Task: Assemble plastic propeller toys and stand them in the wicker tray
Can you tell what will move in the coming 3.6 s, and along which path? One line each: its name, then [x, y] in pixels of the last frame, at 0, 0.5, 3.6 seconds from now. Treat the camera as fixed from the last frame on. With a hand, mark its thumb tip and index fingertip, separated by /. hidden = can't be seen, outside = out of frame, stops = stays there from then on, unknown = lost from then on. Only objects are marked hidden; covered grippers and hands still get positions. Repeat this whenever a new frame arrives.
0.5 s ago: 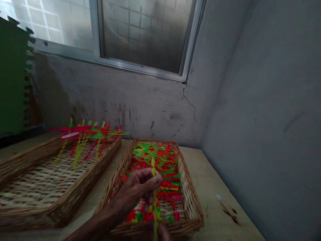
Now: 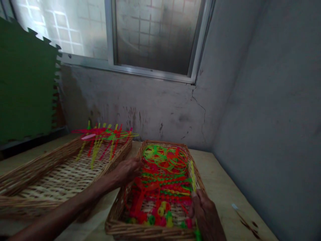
yellow twisted plastic stick: [194, 189] [196, 189] [186, 181]
left hand: [142, 172]/[142, 171] [152, 164]/[152, 168] [178, 156]/[180, 154]
right hand: [191, 191]/[191, 206] [192, 190]/[192, 205] [192, 197]/[185, 196]

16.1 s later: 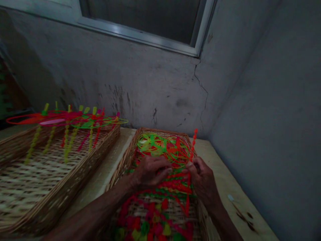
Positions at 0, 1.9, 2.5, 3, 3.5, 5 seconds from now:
orange twisted plastic stick: [191, 164] [206, 178] [203, 176] [204, 175] [220, 176] [206, 190]
small pink plastic sleeve: [189, 228] [189, 228] [189, 228] [182, 209] [174, 187] [178, 231]
left hand: [169, 169]/[170, 172] [176, 203]/[176, 208] unknown
right hand: [190, 162]/[190, 169] [206, 179]/[205, 186] [204, 179]/[203, 184] [204, 180]/[203, 186] [221, 182]/[215, 180] [207, 196]/[201, 200]

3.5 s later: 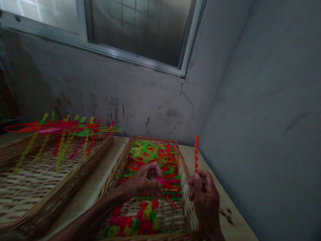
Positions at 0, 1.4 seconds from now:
orange twisted plastic stick: [196, 171] [188, 186]
small pink plastic sleeve: [160, 181] [165, 223]
left hand: [163, 185]/[159, 177] [158, 223]/[153, 225]
right hand: [196, 174]/[194, 175] [188, 190]/[185, 195]

